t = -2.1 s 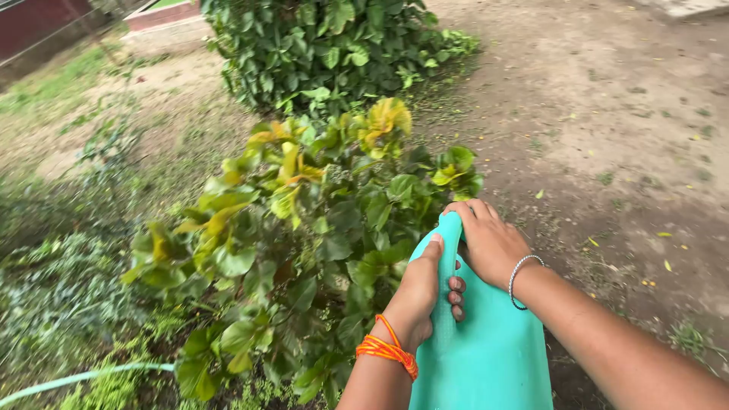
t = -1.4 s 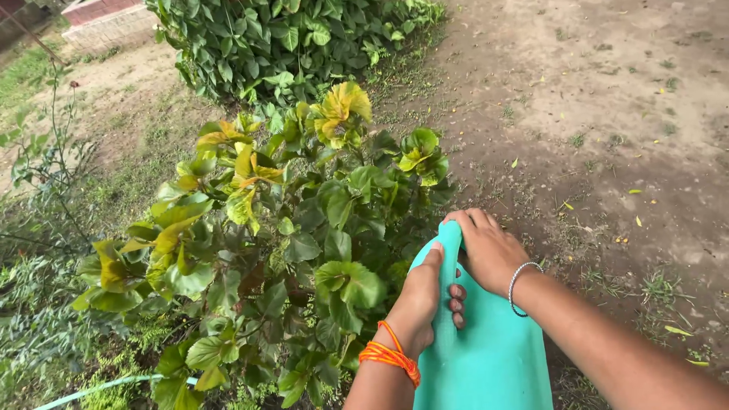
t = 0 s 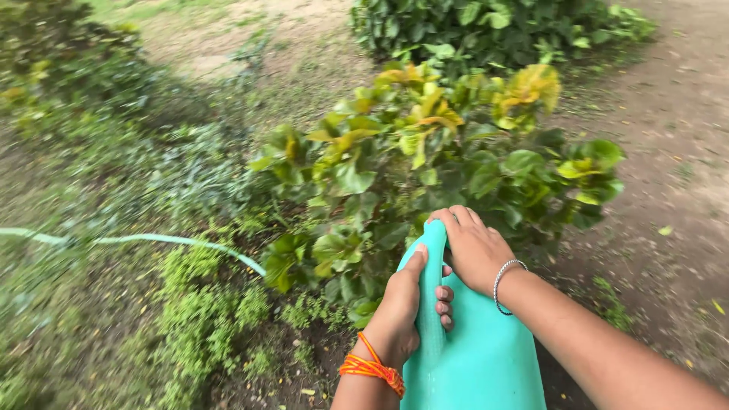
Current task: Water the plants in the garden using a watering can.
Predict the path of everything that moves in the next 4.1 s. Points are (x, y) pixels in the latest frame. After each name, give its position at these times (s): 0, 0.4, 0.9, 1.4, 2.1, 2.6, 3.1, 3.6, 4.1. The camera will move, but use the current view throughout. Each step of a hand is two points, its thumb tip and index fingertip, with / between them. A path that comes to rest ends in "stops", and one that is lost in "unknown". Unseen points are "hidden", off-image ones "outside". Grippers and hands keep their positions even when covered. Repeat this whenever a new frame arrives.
turquoise plastic watering can: (468, 323) (423, 325) (395, 335) (417, 329) (478, 327) (525, 327) (494, 322) (444, 327) (399, 342)
left hand: (421, 247)/(444, 274) (364, 261)/(390, 284) (327, 284)/(356, 302) (355, 269)/(382, 294) (429, 249)/(452, 282) (484, 246)/(503, 280) (451, 244)/(469, 276) (387, 261)/(411, 288) (332, 283)/(361, 308)
right hand: (448, 251)/(434, 224) (390, 261)/(373, 233) (352, 277)/(333, 251) (382, 266)/(363, 239) (452, 252)/(442, 221) (506, 251)/(501, 218) (472, 247)/(464, 214) (413, 259)/(397, 227) (361, 275)/(340, 246)

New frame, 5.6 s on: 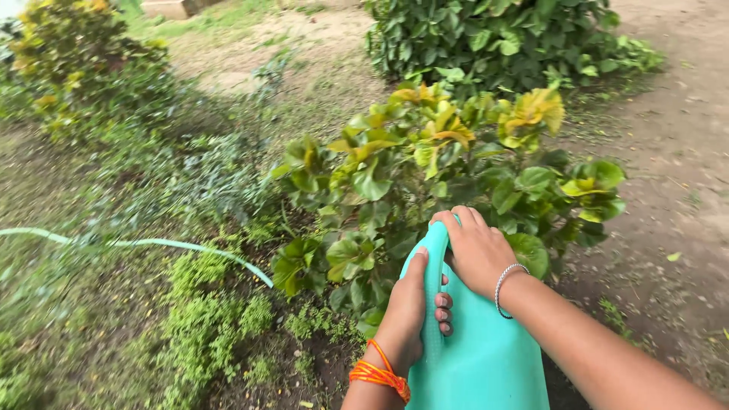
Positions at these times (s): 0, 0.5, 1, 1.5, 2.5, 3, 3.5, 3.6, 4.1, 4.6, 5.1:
turquoise plastic watering can: (469, 325) (515, 333) (553, 334) (515, 322) (433, 330) (391, 342) (395, 343) (402, 342) (451, 338) (505, 345) (523, 343)
left hand: (422, 249)/(442, 281) (481, 247)/(496, 284) (524, 245)/(536, 285) (479, 238)/(495, 275) (375, 261)/(401, 291) (325, 284)/(355, 310) (332, 282)/(361, 310) (342, 278)/(370, 306) (402, 263)/(423, 297) (469, 259)/(485, 299) (488, 255)/(502, 296)
right hand: (445, 255)/(436, 224) (502, 258)/(500, 226) (547, 262)/(547, 229) (504, 249)/(501, 218) (404, 263)/(390, 234) (356, 279)/(336, 251) (363, 279)/(344, 249) (372, 276)/(355, 247) (430, 268)/(419, 238) (494, 272)/(489, 240) (515, 268)/(510, 235)

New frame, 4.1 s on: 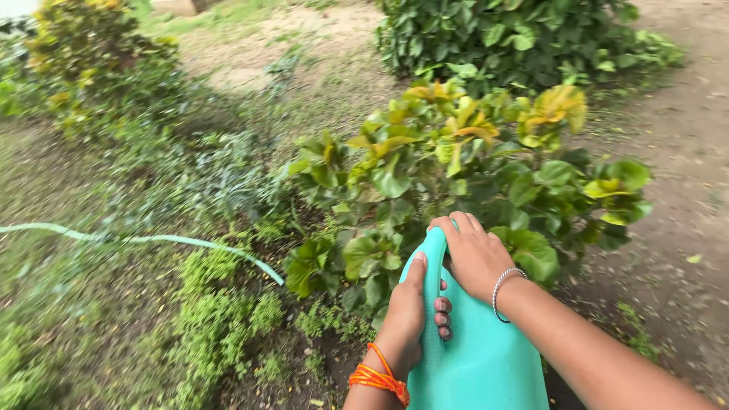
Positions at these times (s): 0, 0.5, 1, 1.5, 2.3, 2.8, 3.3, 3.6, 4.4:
turquoise plastic watering can: (468, 328) (523, 336) (540, 334) (511, 324) (478, 327) (452, 334) (434, 337) (435, 341) (446, 339)
left hand: (421, 253)/(441, 287) (487, 250)/(503, 290) (506, 246)/(521, 287) (473, 242)/(490, 278) (429, 252)/(450, 286) (395, 268)/(419, 299) (371, 284)/(399, 311) (370, 288)/(400, 315) (385, 279)/(412, 309)
right hand: (447, 259)/(436, 229) (511, 263)/(507, 232) (532, 260)/(527, 227) (497, 252)/(493, 220) (456, 257)/(446, 227) (420, 267)/(407, 237) (397, 278)/(378, 249) (396, 284)/(374, 250) (412, 277)/(395, 246)

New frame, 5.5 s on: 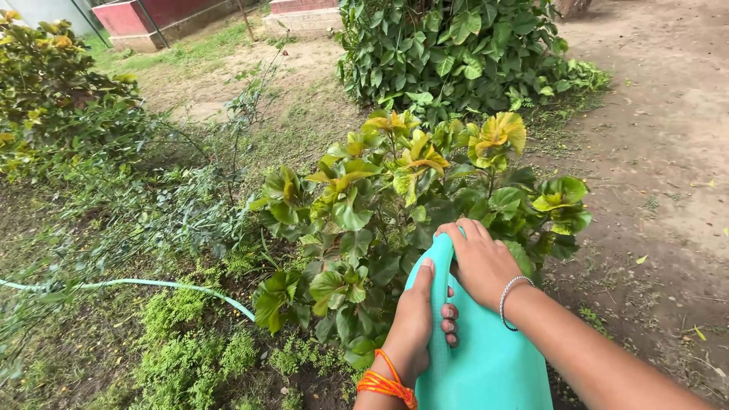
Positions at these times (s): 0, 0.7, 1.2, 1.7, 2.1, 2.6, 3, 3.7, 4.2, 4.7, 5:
turquoise plastic watering can: (476, 331) (452, 338) (443, 344) (447, 343) (447, 344) (430, 351) (402, 363) (413, 355) (433, 343) (457, 344) (469, 341)
left hand: (427, 261)/(449, 295) (394, 274)/(419, 305) (382, 284)/(409, 312) (387, 281)/(413, 311) (387, 281)/(412, 311) (367, 293)/(395, 320) (332, 312)/(364, 336) (350, 297)/(378, 324) (377, 281)/(402, 309) (406, 272)/(428, 305) (419, 267)/(442, 301)
right hand: (450, 267)/(442, 235) (418, 275)/(404, 244) (406, 282)/(389, 253) (411, 280)/(395, 251) (409, 281)/(395, 250) (391, 290)/(375, 259) (357, 303)/(338, 275) (375, 294)/(357, 265) (401, 281)/(387, 252) (433, 274)/(420, 248) (444, 272)/(434, 244)

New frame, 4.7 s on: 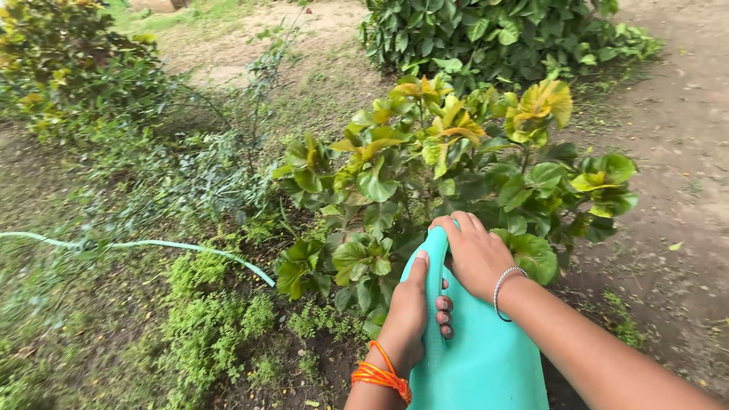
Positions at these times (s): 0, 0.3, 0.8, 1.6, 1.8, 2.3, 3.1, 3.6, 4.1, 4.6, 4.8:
turquoise plastic watering can: (470, 327) (483, 325) (475, 320) (425, 337) (415, 341) (425, 334) (480, 326) (501, 328) stops
left hand: (422, 252)/(442, 286) (435, 248)/(457, 284) (424, 244)/(447, 279) (360, 275)/(388, 302) (346, 282)/(376, 308) (362, 272)/(388, 300) (430, 248)/(452, 283) (452, 241)/(473, 278) (447, 246)/(467, 282) stops
right hand: (450, 255)/(437, 228) (461, 254)/(452, 225) (450, 246)/(439, 217) (384, 270)/(369, 239) (372, 275)/(356, 246) (387, 268)/(371, 239) (459, 251)/(447, 222) (474, 247)/(468, 214) (468, 252)/(462, 221) stops

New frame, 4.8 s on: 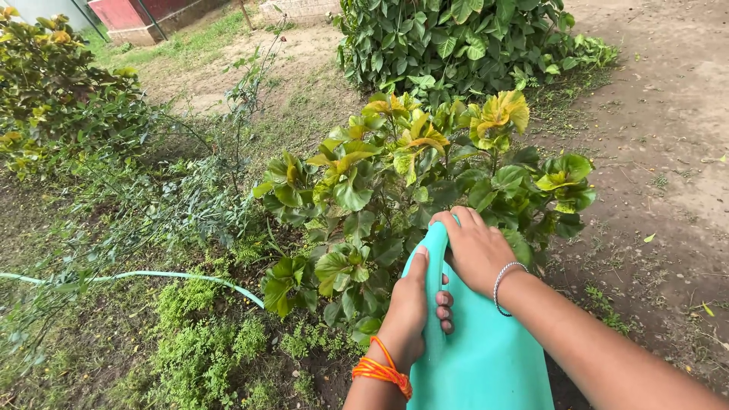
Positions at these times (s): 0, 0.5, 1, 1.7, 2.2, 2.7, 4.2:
turquoise plastic watering can: (472, 325) (470, 323) (470, 322) (471, 324) (470, 326) (470, 326) (452, 331)
left hand: (422, 248)/(443, 282) (419, 249)/(441, 282) (419, 248)/(441, 282) (419, 249)/(441, 283) (418, 250)/(441, 283) (418, 249)/(440, 283) (390, 262)/(416, 291)
right hand: (446, 252)/(436, 224) (444, 252)/(434, 224) (445, 252)/(434, 224) (443, 254)/(434, 224) (443, 253)/(434, 224) (442, 252)/(433, 224) (413, 262)/(400, 233)

